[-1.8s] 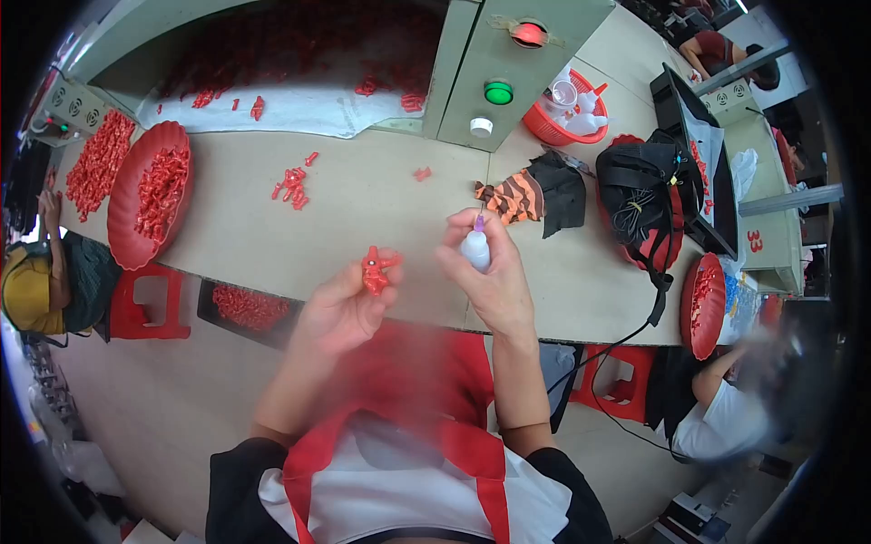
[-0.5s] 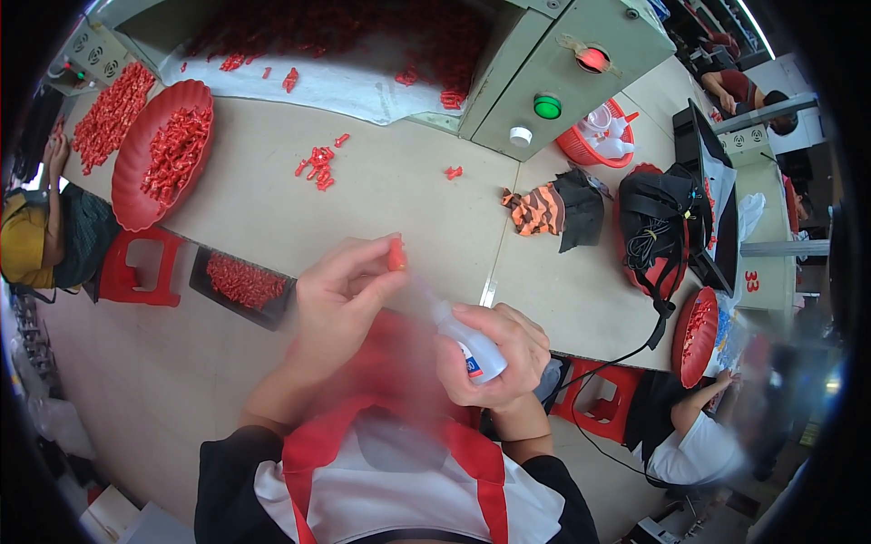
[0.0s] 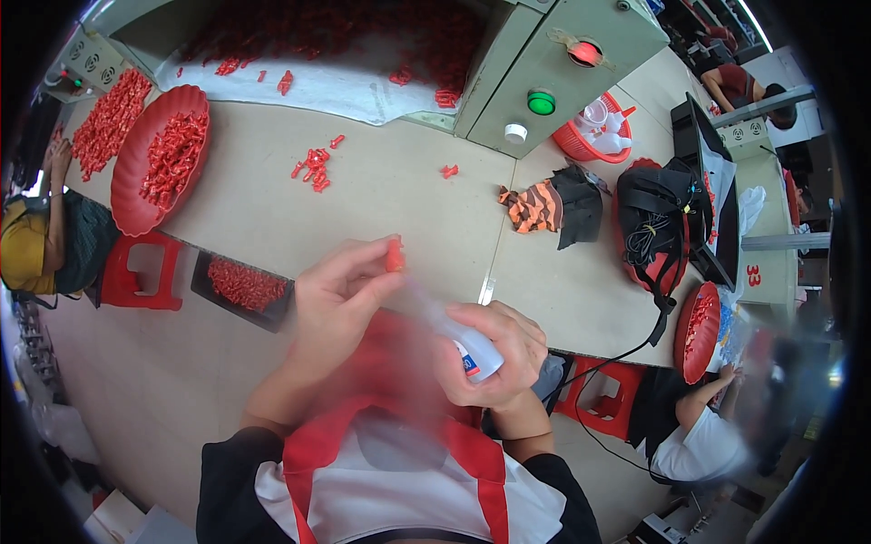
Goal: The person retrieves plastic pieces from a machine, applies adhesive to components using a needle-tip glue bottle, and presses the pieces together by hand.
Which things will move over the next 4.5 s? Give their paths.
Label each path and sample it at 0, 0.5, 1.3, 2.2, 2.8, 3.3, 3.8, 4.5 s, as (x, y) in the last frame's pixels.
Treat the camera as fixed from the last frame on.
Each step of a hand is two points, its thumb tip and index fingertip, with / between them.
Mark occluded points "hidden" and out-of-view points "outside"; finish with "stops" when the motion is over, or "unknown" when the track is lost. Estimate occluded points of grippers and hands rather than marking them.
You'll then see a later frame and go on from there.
needle-tip glue bottle: (468, 347) (471, 349) (471, 349) (453, 336) (347, 177) (429, 188) (454, 268) (454, 290)
red plastic toy figure: (395, 256) (395, 257) (396, 258) (378, 254) (296, 251) (335, 237) (373, 239) (386, 251)
small red plastic limb: hidden hidden hidden hidden hidden (378, 199) (389, 252) (400, 262)
small red plastic limb: hidden hidden hidden hidden hidden (373, 187) (386, 203) (386, 203)
left hand: (394, 280)/(393, 243) (394, 281)/(393, 245) (393, 282)/(395, 247) (379, 275)/(375, 238) (289, 259)/(299, 237) (334, 256)/(331, 226) (377, 259)/(373, 227) (385, 270)/(388, 236)
right hand: (436, 335)/(455, 307) (437, 336)/(457, 310) (438, 334)/(457, 308) (419, 321)/(435, 294) (338, 193)/(345, 177) (389, 193)/(391, 191) (410, 256)/(409, 246) (422, 271)/(421, 256)

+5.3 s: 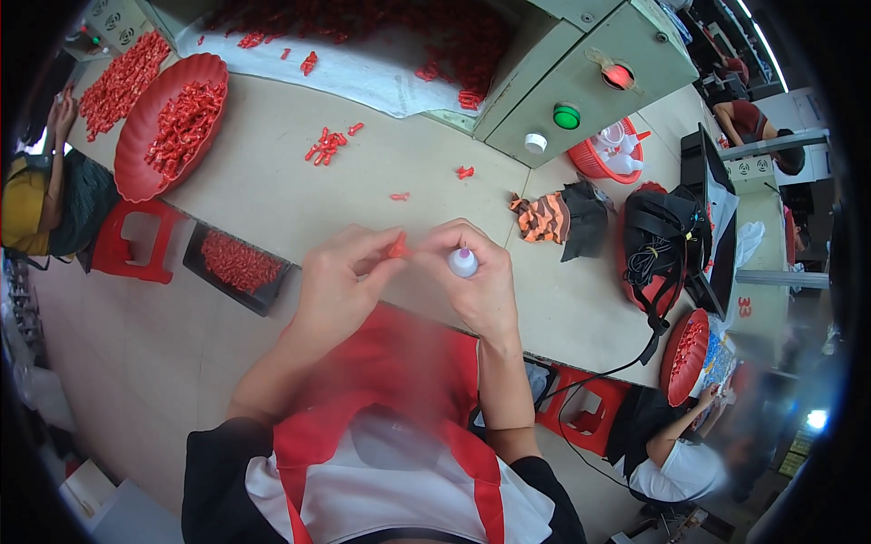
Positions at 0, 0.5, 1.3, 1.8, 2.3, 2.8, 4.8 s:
needle-tip glue bottle: (463, 262) (461, 258) (465, 260) (431, 298) (424, 308) (426, 311) (459, 295)
red plastic toy figure: (397, 246) (397, 245) (406, 245) (403, 267) (399, 274) (398, 275) (333, 195)
left hand: (396, 263)/(400, 232) (395, 262)/(401, 233) (396, 259)/(404, 235) (379, 245)/(414, 250) (373, 250)/(413, 260) (369, 255)/(415, 265) (297, 190)/(336, 177)
right hand: (423, 256)/(428, 250) (422, 252)/(421, 245) (421, 257)/(432, 238) (412, 299)/(421, 249) (416, 303)/(413, 254) (417, 304)/(411, 255) (412, 291)/(443, 227)

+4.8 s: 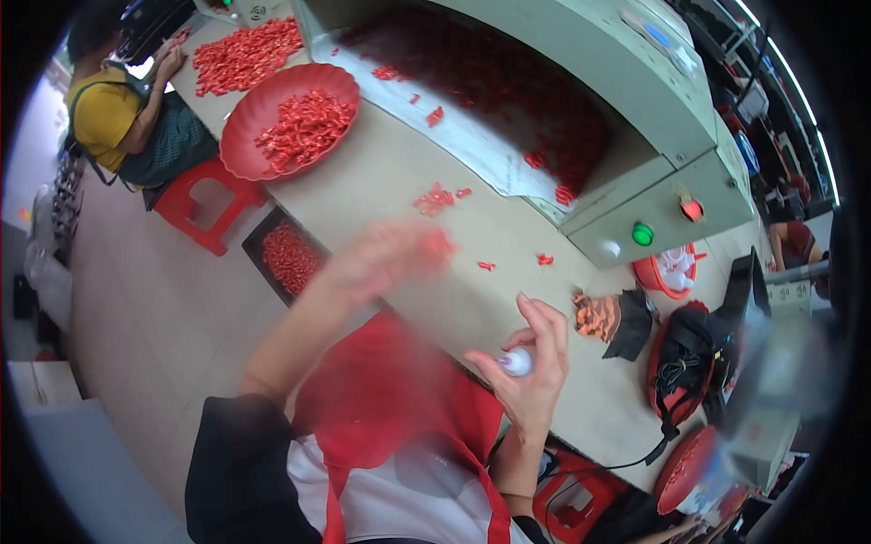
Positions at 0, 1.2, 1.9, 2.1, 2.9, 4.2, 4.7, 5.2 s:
needle-tip glue bottle: (517, 362) (540, 365) (568, 369) (575, 367) (574, 370) (542, 422) stops
red plastic toy figure: hidden hidden (495, 206) (505, 315) hidden (503, 325) stops
left hand: (408, 232)/(440, 231) (441, 92)/(445, 86) (484, 214)/(499, 189) (489, 322)/(515, 298) (509, 351)/(526, 339) (495, 326)/(510, 311) stops
right hand: (477, 348)/(521, 302) (517, 345)/(535, 325) (549, 360)/(580, 340) (557, 370)/(584, 344) (584, 378)/(581, 342) (521, 407)/(550, 387) stops

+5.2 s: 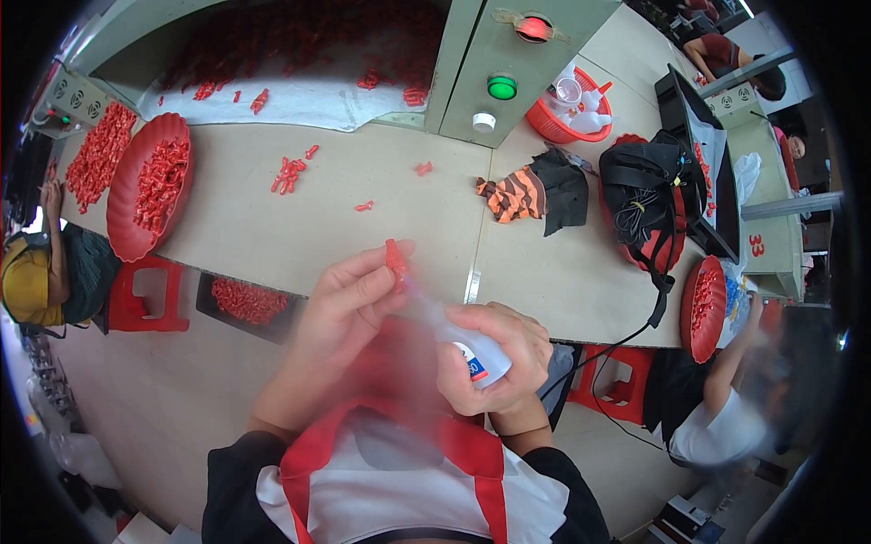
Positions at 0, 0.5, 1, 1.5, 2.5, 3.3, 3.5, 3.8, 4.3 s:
needle-tip glue bottle: (472, 352) (477, 349) (491, 250) (500, 255) (407, 227) (443, 280) (363, 208) (436, 165) (466, 192)
red plastic toy figure: (396, 261) (393, 264) (386, 248) (410, 246) (324, 253) (361, 260) (313, 242) (324, 246) (356, 250)
orange and black striped cloth: (513, 194) (513, 194) (513, 194) (442, 227) (500, 193) stops
small red plastic limb: (363, 207) (363, 207) (363, 207) (363, 207) (359, 224) (378, 267) (330, 200) (305, 187) (305, 187)
small red plastic limb: (422, 170) (422, 170) (422, 170) (422, 170) (422, 170) (422, 170) (422, 170) (426, 179) (433, 192)
left hand: (381, 268)/(402, 245) (380, 269)/(398, 244) (373, 256)/(386, 230) (398, 256)/(410, 237) (306, 259)/(320, 229) (349, 266)/(355, 238) (301, 246)/(302, 218) (310, 249)/(316, 224) (343, 252)/(352, 226)
right hand: (444, 341)/(456, 308) (448, 338)/(461, 308) (482, 258)/(482, 237) (460, 242)/(466, 232) (376, 235)/(373, 224) (402, 282)/(404, 267) (344, 220)/(352, 207) (430, 169)/(441, 155) (435, 196)/(439, 193)

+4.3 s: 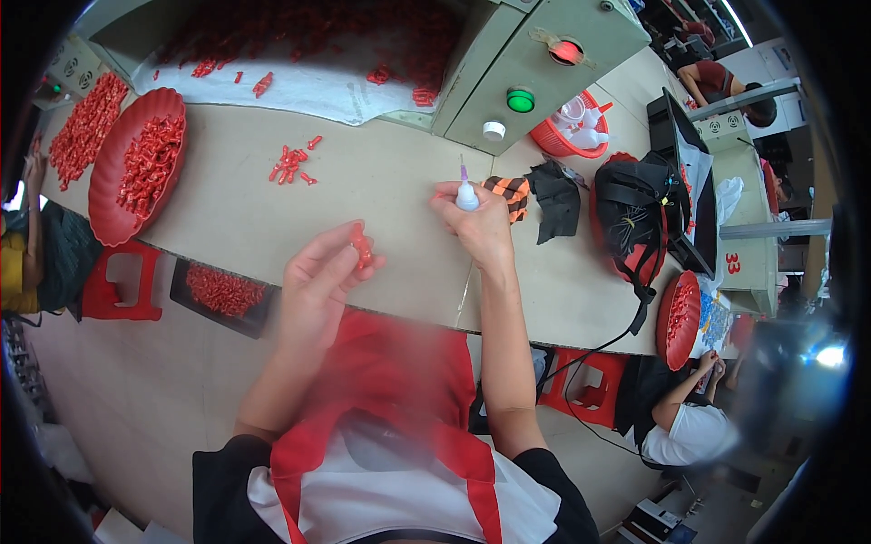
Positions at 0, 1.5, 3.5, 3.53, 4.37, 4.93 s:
needle-tip glue bottle: (467, 196) (484, 285) (472, 273) (472, 271) (459, 248) (458, 245)
red plastic toy figure: (361, 248) (394, 253) (391, 272) (390, 271) (384, 260) (385, 259)
small red plastic limb: (438, 194) (420, 261) (417, 269) (417, 267) (409, 249) (411, 249)
left hand: (348, 249)/(357, 223) (384, 259)/(395, 232) (379, 269)/(397, 251) (377, 269)/(398, 250) (355, 248)/(393, 248) (356, 251)/(393, 246)
right hand: (437, 198)/(440, 195) (432, 278)/(434, 260) (429, 270)/(429, 259) (428, 268)/(427, 257) (418, 250)/(418, 244) (419, 250)/(418, 243)

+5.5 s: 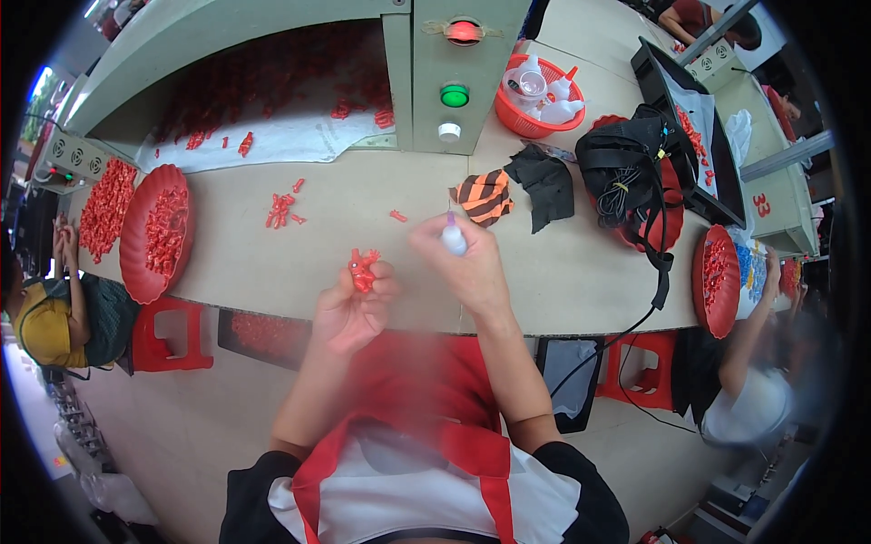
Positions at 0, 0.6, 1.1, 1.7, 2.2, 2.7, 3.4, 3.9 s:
needle-tip glue bottle: (453, 238) (449, 214) (449, 206) (475, 220) hidden hidden hidden hidden
red plastic toy figure: (362, 272) (381, 246) (420, 239) (346, 239) (386, 210) (373, 218) stops
left hand: (340, 269)/(375, 264) (355, 234)/(381, 235) (400, 223)/(430, 214) (320, 230)/(347, 221) (367, 198)/(394, 191) (346, 206)/(376, 205) (352, 207)/(381, 205) (357, 215)/(379, 202)
right hand: (418, 243)/(418, 241) (445, 218)/(456, 208) (445, 204)/(453, 193) (460, 213)/(469, 206) stops

